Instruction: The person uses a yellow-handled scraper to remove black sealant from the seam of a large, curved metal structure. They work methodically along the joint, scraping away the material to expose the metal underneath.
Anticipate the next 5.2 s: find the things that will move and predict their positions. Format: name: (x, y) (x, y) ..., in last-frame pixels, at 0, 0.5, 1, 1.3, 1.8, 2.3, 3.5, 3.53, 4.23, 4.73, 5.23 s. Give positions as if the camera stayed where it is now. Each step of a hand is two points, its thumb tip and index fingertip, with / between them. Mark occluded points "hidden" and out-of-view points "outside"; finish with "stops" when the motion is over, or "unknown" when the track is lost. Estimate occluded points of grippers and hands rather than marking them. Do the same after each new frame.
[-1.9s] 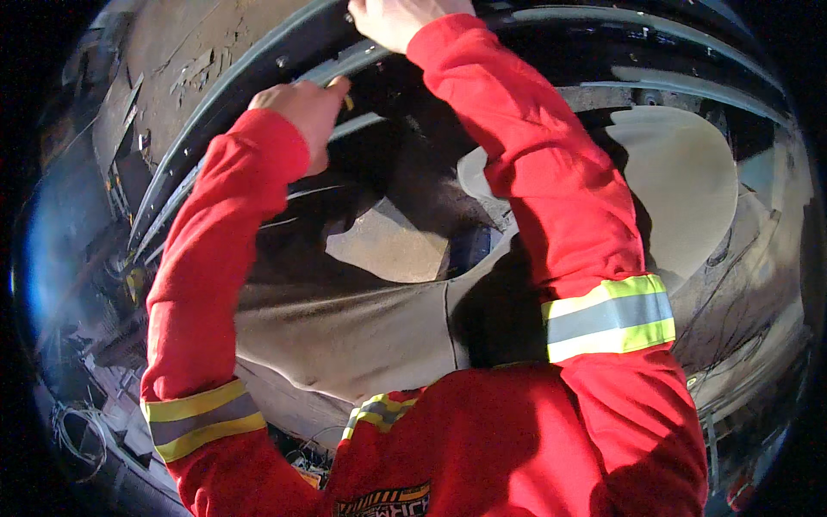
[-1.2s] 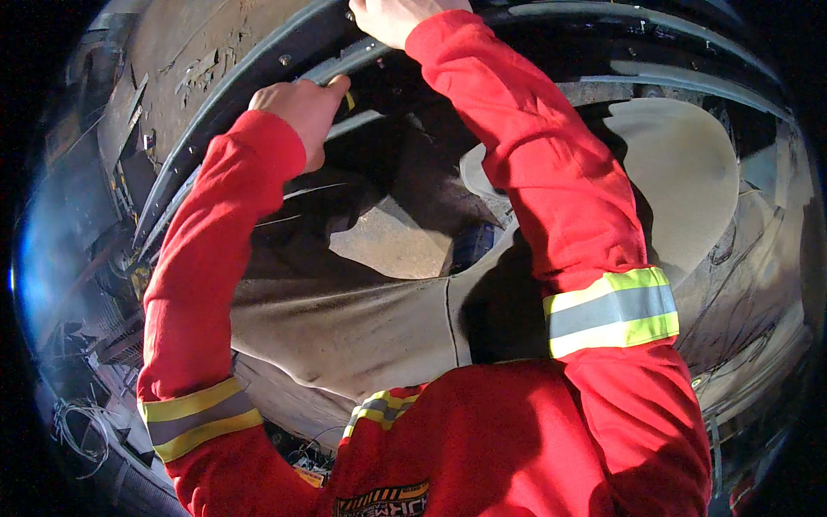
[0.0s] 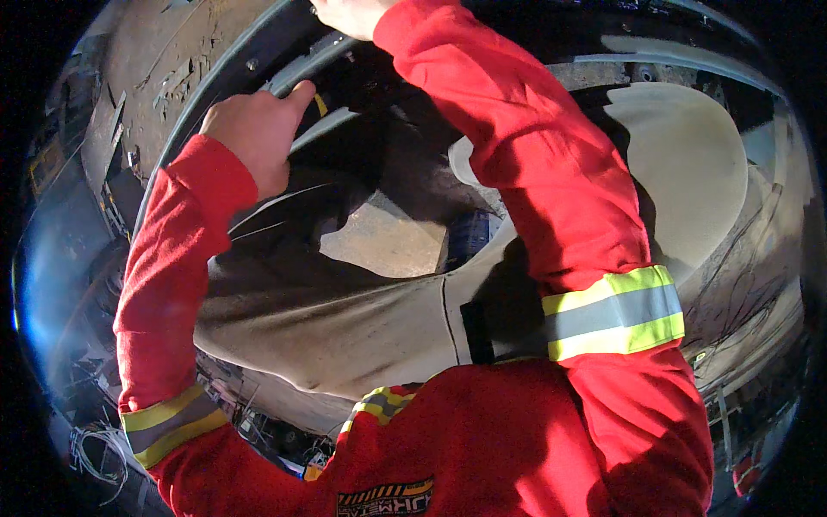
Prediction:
yellow and black utility knife: (314, 110) (310, 114) (317, 115) (310, 121) (321, 126) (316, 137) (335, 146) (336, 145) (347, 147) (356, 141) (364, 147)
left hand: (264, 157)/(292, 96) (263, 162)/(290, 101) (276, 171)/(299, 106) (268, 178)/(291, 114) (307, 171)/(299, 120) (321, 166)/(312, 117) (345, 187)/(320, 138) (349, 186)/(322, 138) (370, 194)/(333, 147) (384, 180)/(341, 137) (394, 190)/(345, 147)

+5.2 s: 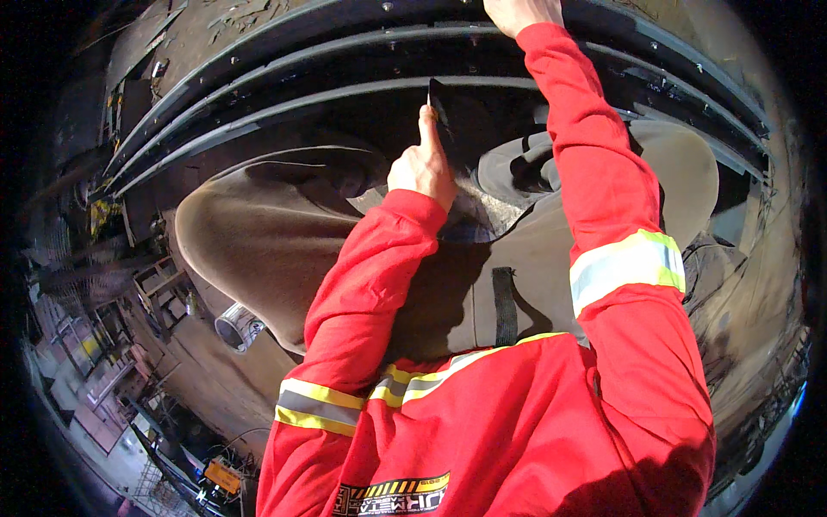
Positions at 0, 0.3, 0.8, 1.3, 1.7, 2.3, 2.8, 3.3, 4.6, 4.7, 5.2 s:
yellow and black utility knife: (434, 116) (437, 146) (428, 121) (415, 105) (422, 85) (424, 58) (424, 55) (423, 66) (411, 72) (407, 75) (403, 68)
left hand: (440, 163)/(419, 109) (445, 192)/(422, 149) (441, 151)/(416, 127) (431, 137)/(401, 112) (432, 125)/(402, 72) (438, 100)/(405, 45) (437, 89)/(407, 41) (437, 105)/(407, 56) (422, 93)/(404, 65) (418, 93)/(403, 66) (413, 80)/(405, 57)
right hand: outside outside (490, 80)/(464, 10) (492, 60)/outside (493, 51)/outside (490, 34)/outside (486, 33)/outside (484, 31)/outside (421, 49)/(412, 58) (416, 51)/(409, 60) (406, 49)/(401, 58)

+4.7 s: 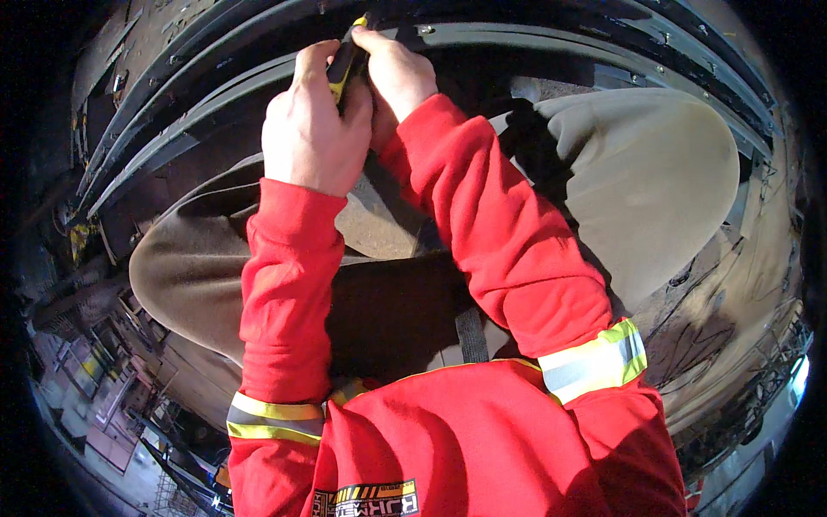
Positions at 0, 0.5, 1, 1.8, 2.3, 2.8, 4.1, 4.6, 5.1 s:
yellow and black utility knife: (346, 56) (339, 48) (341, 47) (359, 41) (346, 38) (331, 33) (308, 23) (296, 20) (217, 28)
left hand: (357, 78)/(335, 46) (349, 62)/(336, 35) (349, 65)/(337, 31) (368, 65)/(348, 40) (356, 58)/(339, 30) (341, 43)/(328, 20) (308, 30)/(306, 3) (292, 33)/(297, 11) (178, 97)/(175, 50)
right hand: (358, 25)/(353, 38) (344, 25)/(340, 36) (345, 25)/(337, 35) (357, 18)/(353, 16) (344, 4)/(338, 6) outside/(330, 2) outside outside (200, 6)/outside

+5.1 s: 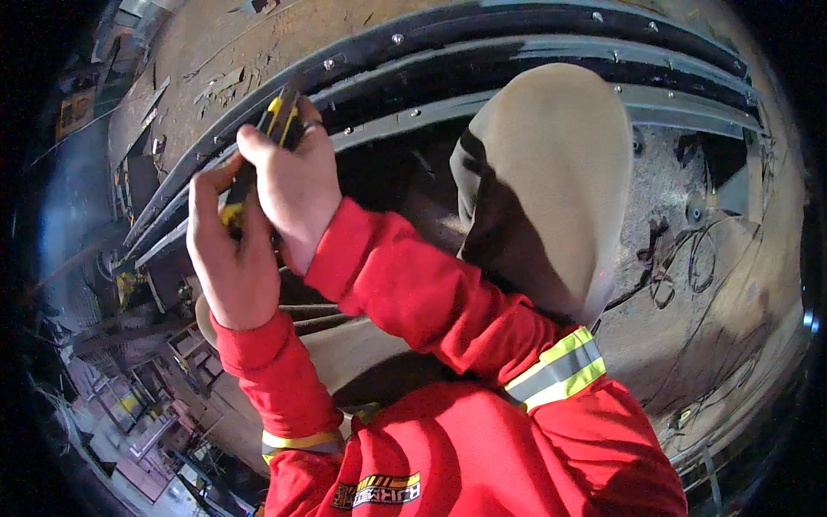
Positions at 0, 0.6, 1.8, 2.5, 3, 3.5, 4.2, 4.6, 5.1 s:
yellow and black utility knife: (262, 145) (334, 145) (321, 140) (331, 140) stops
left hand: (245, 194)/(238, 163) (334, 162)/(323, 143) (319, 158)/(310, 139) (331, 157)/(320, 138) stops
right hand: (245, 125)/(263, 95) (334, 118)/(339, 112) (325, 112)/(331, 107) (333, 114)/(338, 107) (334, 111)/(340, 106) (336, 115)/(343, 109) (337, 115)/(342, 112) (335, 113)/(340, 107) (332, 109)/(337, 104)

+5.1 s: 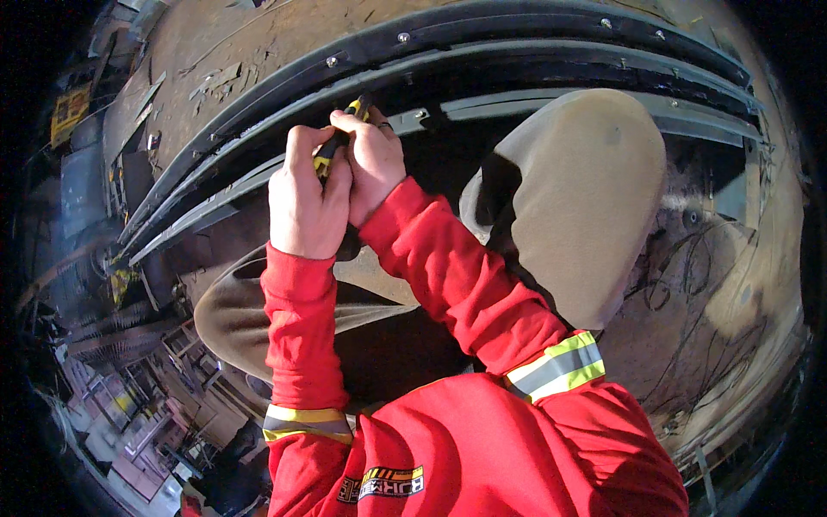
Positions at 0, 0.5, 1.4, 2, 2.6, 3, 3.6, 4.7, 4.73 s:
yellow and black utility knife: (339, 137) (327, 129) (254, 53) (302, 117) (374, 122) (380, 119) (381, 112) (338, 159) (338, 155)
left hand: (339, 154)/(330, 134) (327, 142)/(318, 125) (226, 80)/(233, 65) (304, 189)/(289, 133) (374, 144)/(378, 136) (391, 148)/(378, 134) (364, 131)/(387, 123) (331, 179)/(331, 150) (331, 173)/(331, 144)
right hand: (340, 109)/(345, 104) (337, 99)/(340, 96) (252, 49)/(279, 31) (292, 142)/(314, 88) (373, 140)/(381, 108) (378, 137)/(386, 106) (381, 128)/(383, 101) (439, 93)/(446, 36) (440, 107)/(445, 39)

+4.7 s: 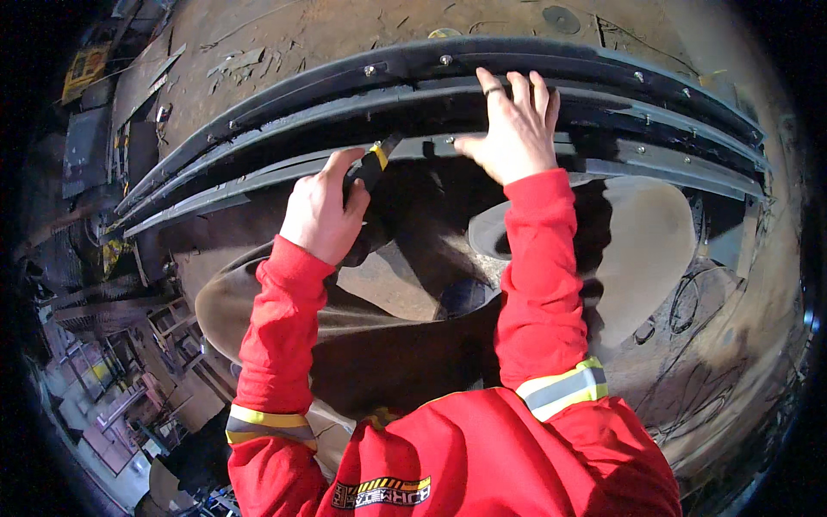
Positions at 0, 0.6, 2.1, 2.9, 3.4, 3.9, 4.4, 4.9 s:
yellow and black utility knife: (367, 169) (381, 150) (384, 177) (328, 216) (297, 182) (272, 80) (270, 66) (295, 42)
left hand: (358, 187)/(361, 157) (370, 162)/(377, 139) (351, 224)/(370, 171) (272, 274)/(292, 213) (264, 218)/(257, 184) (286, 96)/(255, 88) (288, 69)/(259, 74) (302, 46)/(274, 45)
right hand: (470, 135)/(487, 70) (485, 156)/(483, 88) (503, 174)/(499, 88) (507, 157)/(475, 75) (512, 153)/(475, 82) (453, 91)/(470, 60) (455, 56)/(469, 39) (456, 36)/(472, 34)

